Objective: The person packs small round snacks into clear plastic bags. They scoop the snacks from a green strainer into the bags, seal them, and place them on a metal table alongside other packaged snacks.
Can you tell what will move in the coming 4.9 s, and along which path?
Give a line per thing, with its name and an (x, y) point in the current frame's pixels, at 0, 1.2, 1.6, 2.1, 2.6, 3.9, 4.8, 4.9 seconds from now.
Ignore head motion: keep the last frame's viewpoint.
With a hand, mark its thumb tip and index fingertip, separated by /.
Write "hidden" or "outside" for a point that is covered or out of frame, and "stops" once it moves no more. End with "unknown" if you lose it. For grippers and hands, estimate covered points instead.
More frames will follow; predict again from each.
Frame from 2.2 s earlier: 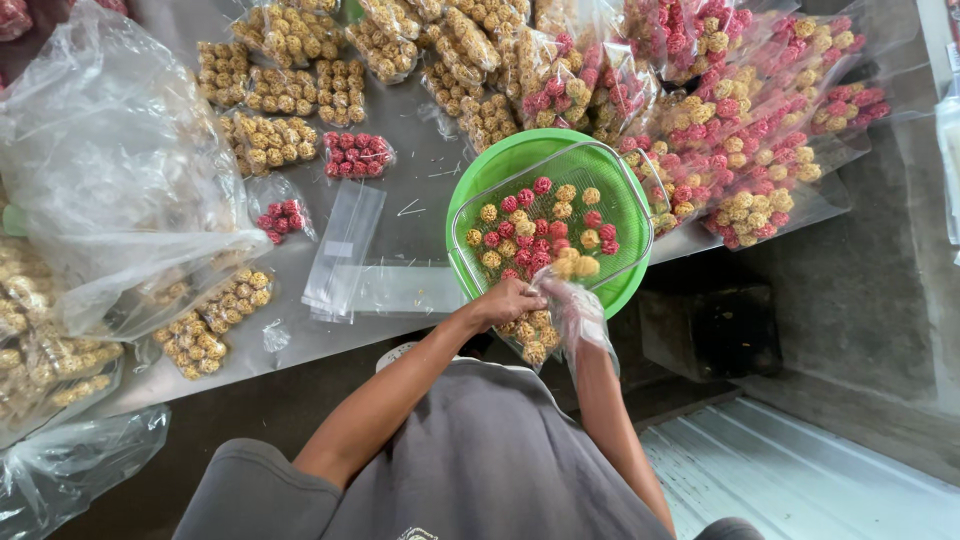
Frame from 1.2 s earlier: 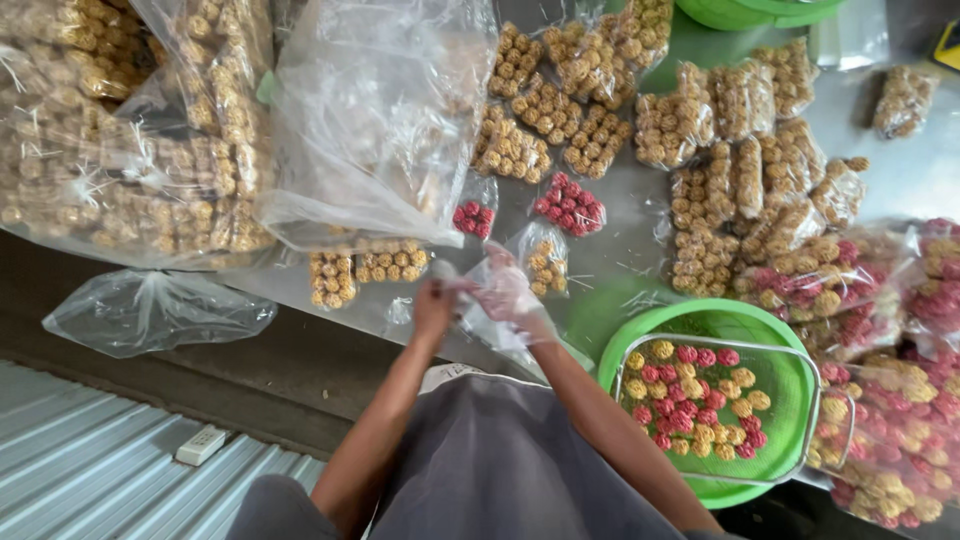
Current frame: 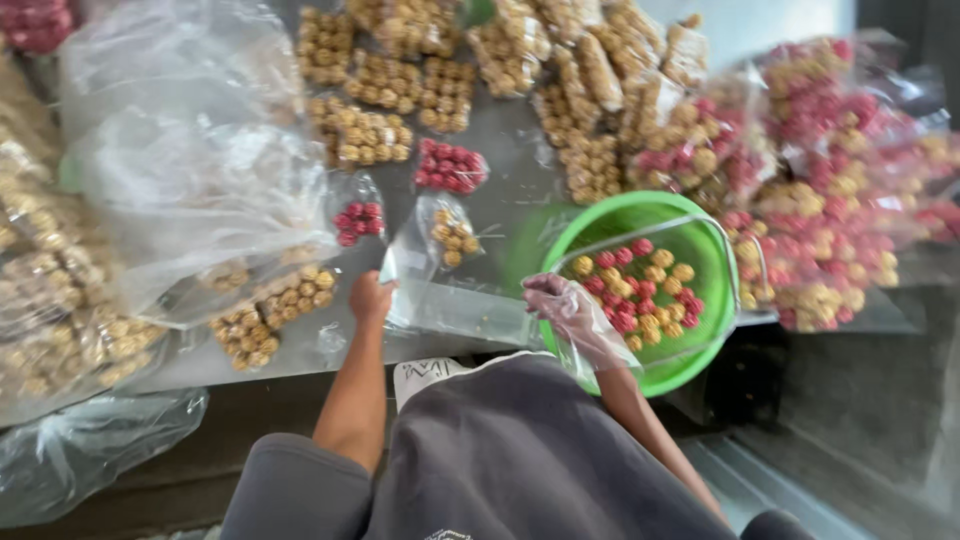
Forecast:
clear bag for mixed red and yellow snack balls: (462, 310) (677, 377) (678, 408) (673, 399) (699, 432) (724, 368) (748, 427) (746, 432)
stack of empty clear plastic bags: (405, 262) (457, 304) stops
left hand: (401, 277)/(379, 275) (661, 342)/(664, 330) (681, 347)/(688, 338) (710, 379)/(696, 330) (714, 384)/(734, 368) (705, 379)/(717, 360) (722, 505)/(790, 497) (719, 516)/(782, 511)
right hand: (529, 294)/(525, 286) (717, 392)/(703, 374) (718, 398)/(706, 381) (708, 400)/(695, 387) (744, 415)/(737, 410) (745, 417)/(739, 416) (699, 401)/(706, 373) (676, 410)/(677, 378)

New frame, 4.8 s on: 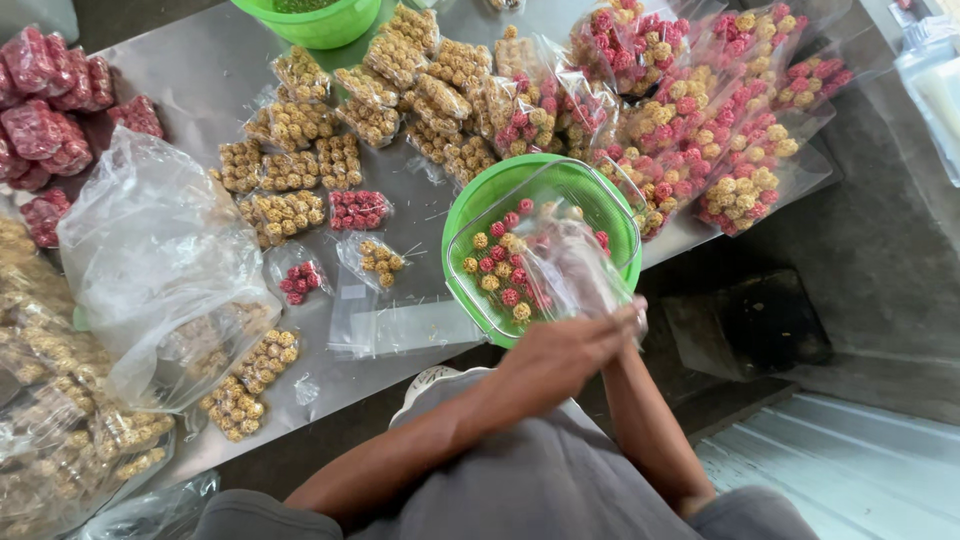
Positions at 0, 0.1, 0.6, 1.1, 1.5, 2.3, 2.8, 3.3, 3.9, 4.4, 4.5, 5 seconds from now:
clear bag for mixed red and yellow snack balls: (570, 278) (570, 282) (516, 271) (510, 279) (512, 273) (504, 271) (509, 268) (516, 276) (522, 255) (515, 263) (523, 256) (524, 259)
left hand: (578, 350)/(623, 316) (582, 361)/(624, 331) (485, 302)/(488, 232) (484, 310)/(484, 236) (501, 308)/(486, 226) (472, 285)/(475, 225) (472, 288)/(480, 225) (495, 296)/(495, 227) (490, 282)/(498, 219) (488, 278)/(498, 225) (489, 278)/(499, 224) (508, 283)/(513, 225)
right hand: (531, 278)/(528, 255) (514, 292)/(508, 268) (557, 267)/(568, 226) (534, 301)/(537, 259) (559, 264)/(562, 232) (524, 286)/(525, 244) (484, 302)/(492, 261) (566, 258)/(573, 219) (577, 247)/(575, 228) (506, 312)/(499, 296) (510, 312)/(506, 298) (524, 274)/(521, 245)

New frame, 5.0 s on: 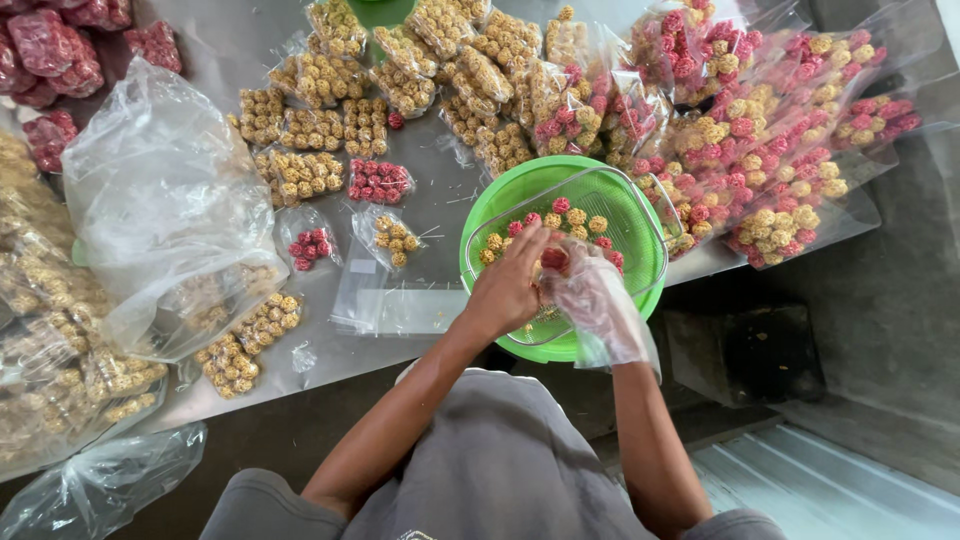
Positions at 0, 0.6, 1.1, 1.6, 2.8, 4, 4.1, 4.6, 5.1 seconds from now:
clear bag for mixed red and yellow snack balls: (549, 266) (368, 225) (303, 250) (372, 221) (534, 246) (538, 248) (540, 249) (549, 219) (540, 224)
single red snack ball: (396, 120) (396, 120) (429, 132) hidden hidden hidden hidden hidden hidden
left hand: (529, 288)/(543, 229) (348, 277)/(339, 205) (278, 287)/(267, 234) (345, 263)/(348, 200) (522, 277)/(506, 212) (507, 272)/(510, 215) (509, 273)/(522, 214) (515, 254)/(519, 183) (538, 257)/(525, 187)
right hand: (548, 281)/(548, 251) (418, 131)/(410, 125) (420, 144)/(418, 134) (552, 234)/(575, 205) (623, 245)/(601, 202) (576, 197)/(577, 172) (564, 191)/(564, 179) (519, 274)/(522, 265) (571, 237)/(570, 194)

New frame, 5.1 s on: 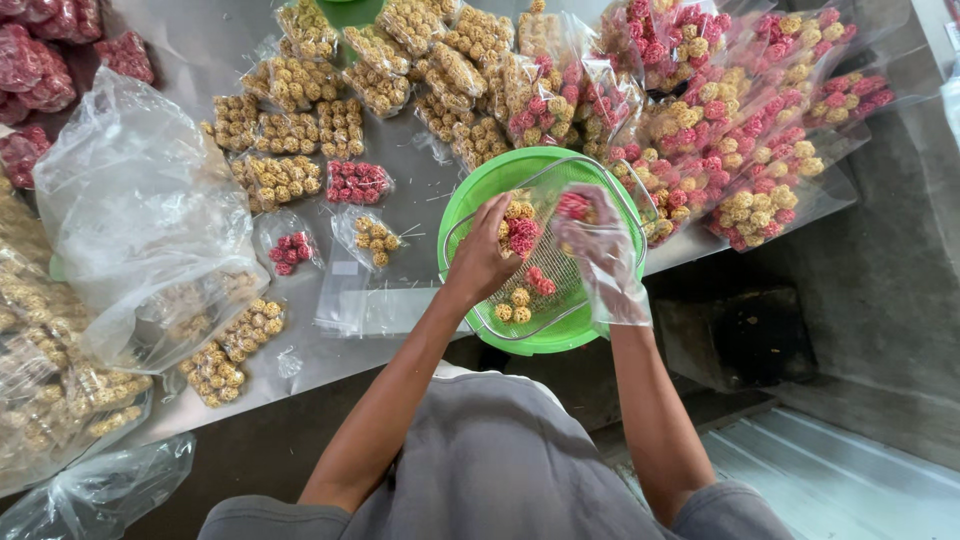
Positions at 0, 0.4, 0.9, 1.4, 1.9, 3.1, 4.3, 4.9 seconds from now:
clear bag for mixed red and yellow snack balls: (523, 225) (525, 214) (531, 223) (530, 226) (532, 190) (566, 267) outside (532, 1)
left hand: (523, 258)/(507, 188) (501, 249)/(498, 190) (509, 250)/(507, 191) (513, 255)/(506, 192) (505, 214)/(503, 138) (535, 263)/(516, 185) (349, 269)/(349, 264) (353, 241)/(332, 239)
right hand: (555, 239)/(553, 196) (552, 234)/(545, 229) (497, 313)/(495, 281) (547, 258)/(553, 238) (577, 188)/(569, 187) (544, 286)/(533, 249) outside (431, 45)/(436, 33)

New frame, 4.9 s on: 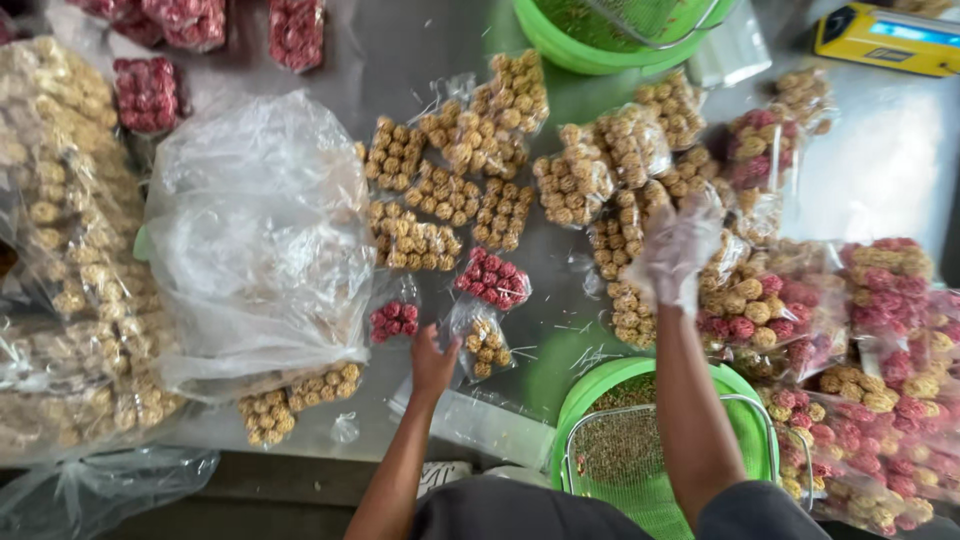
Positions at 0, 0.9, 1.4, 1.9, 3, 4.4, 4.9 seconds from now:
small clear bag of yellow snack balls: (483, 342) (483, 342) (496, 333) (650, 483) (624, 448) (652, 496) (654, 477)
small clear bag of red snack balls: (394, 316) (401, 309) (470, 350) (632, 505) (613, 484) (627, 532) outside
rectangular pack of red snack balls: (492, 279) (547, 345) (685, 530) outside stops
left hand: (459, 341)/(437, 325) (398, 291)/(399, 293) (481, 349)/(475, 345) (661, 477)/(659, 449) (618, 467)/(601, 430) (652, 525)/(638, 484) (638, 524)/(645, 523)
right hand: (662, 209)/(675, 201) (577, 350)/(582, 318) (703, 476)/(697, 456) outside outside outside outside

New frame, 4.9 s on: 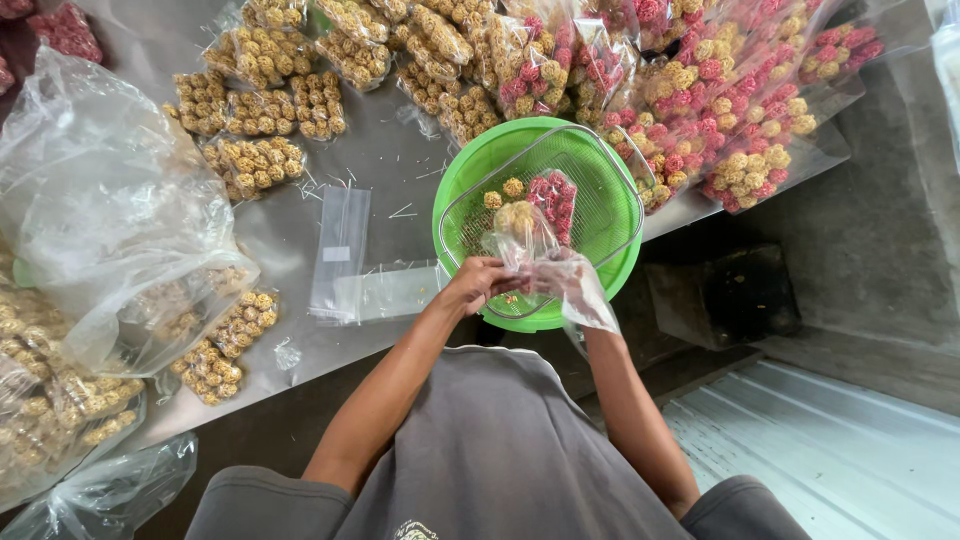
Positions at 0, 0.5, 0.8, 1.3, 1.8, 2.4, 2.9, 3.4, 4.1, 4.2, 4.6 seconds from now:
small clear bag of yellow snack balls: (519, 235) (511, 230) (515, 234) (492, 233) (477, 257) (483, 245) (474, 245) (481, 213) (503, 210) (518, 216) (526, 204)
small clear bag of red snack balls: (507, 280) (511, 269) (523, 255) (517, 264) (533, 253) (521, 255) (518, 261) (509, 256) (508, 268) (512, 279) (523, 268)
rectangular pack of red snack balls: (552, 206) (552, 206) (552, 206) (552, 206) (552, 206) (552, 206) (552, 206) (550, 212) (560, 220) stops
left hand: (509, 267)/(519, 267) (514, 257)/(518, 262) (518, 273)/(515, 256) (495, 247)/(492, 257) (492, 259)/(507, 272) (515, 268)/(520, 265) (500, 268)/(503, 272) (495, 247)/(497, 239) (514, 242)/(510, 240) (534, 249)/(519, 237) (532, 232)/(537, 220)
right hand: (543, 265)/(540, 259) (515, 285)/(518, 277) (556, 252)/(549, 253) (533, 255)/(557, 250) (553, 240)/(561, 241) (540, 231)/(550, 229) (544, 244)/(543, 257) (559, 251)/(559, 255) (589, 240)/(584, 243) (587, 238)/(586, 239) (553, 232)/(564, 212)

